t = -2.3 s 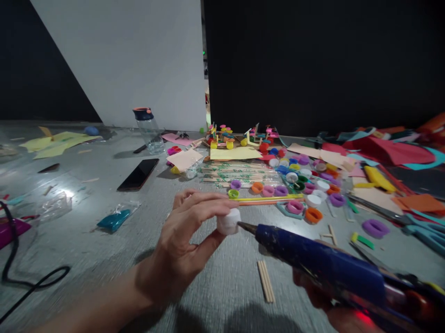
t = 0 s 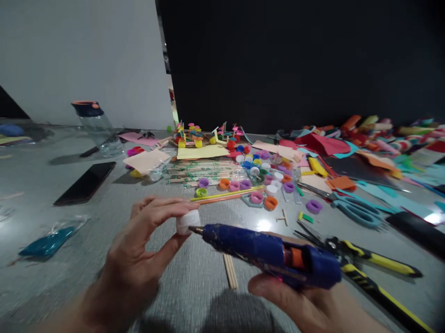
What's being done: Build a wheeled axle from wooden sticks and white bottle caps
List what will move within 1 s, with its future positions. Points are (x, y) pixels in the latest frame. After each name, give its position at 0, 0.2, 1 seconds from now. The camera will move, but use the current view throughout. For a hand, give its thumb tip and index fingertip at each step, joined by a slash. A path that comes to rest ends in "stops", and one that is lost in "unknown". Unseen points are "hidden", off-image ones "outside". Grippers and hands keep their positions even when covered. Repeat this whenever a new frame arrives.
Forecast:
right hand: (244, 278)/(253, 286) (242, 273)/(255, 281) (245, 280)/(247, 275)

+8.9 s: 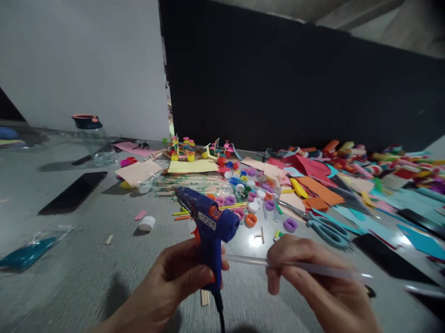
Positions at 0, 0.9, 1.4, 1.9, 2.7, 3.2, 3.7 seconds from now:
blue hot glue gun: (210, 220) (214, 229) (212, 242) (216, 249) (214, 255) stops
translucent glue stick: (316, 269) (330, 278) (335, 275) (327, 276) (320, 272) (309, 277) (303, 282)
left hand: (217, 268)/(223, 252) (224, 283)/(227, 266) (233, 297)/(226, 286) (229, 300)/(227, 288) (230, 299)/(226, 290) (230, 296)/(230, 286) (232, 296)/(232, 286)
right hand: (288, 263)/(277, 268) (328, 279)/(324, 267) (324, 271)/(304, 271) (300, 270)/(297, 270) (290, 261)/(284, 285) (288, 267)/(274, 268) (278, 271)/(271, 271)

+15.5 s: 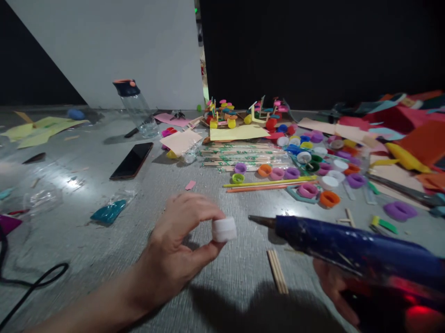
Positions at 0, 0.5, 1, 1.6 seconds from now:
blue hot glue gun: hidden (337, 204) (280, 195) (357, 244)
white bottle cap: (224, 229) (201, 212) (188, 206) (248, 265)
left hand: (218, 230)/(226, 224) (199, 218)/(198, 205) (188, 215)/(183, 200) (244, 272)/(252, 261)

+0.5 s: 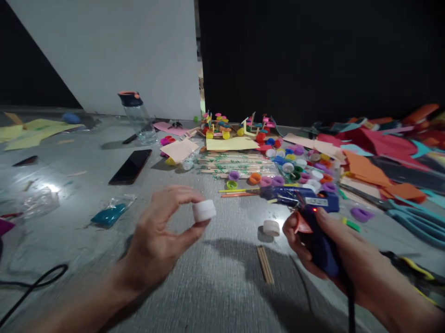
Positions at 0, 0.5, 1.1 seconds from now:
blue hot glue gun: (307, 203) (267, 197) (325, 236)
white bottle cap: (204, 211) (193, 206) (242, 257)
left hand: (202, 217)/(202, 205) (193, 213)/(191, 200) (238, 263)/(245, 253)
right hand: (308, 208)/(289, 228) (267, 201)/(260, 220) (317, 253)/(306, 267)

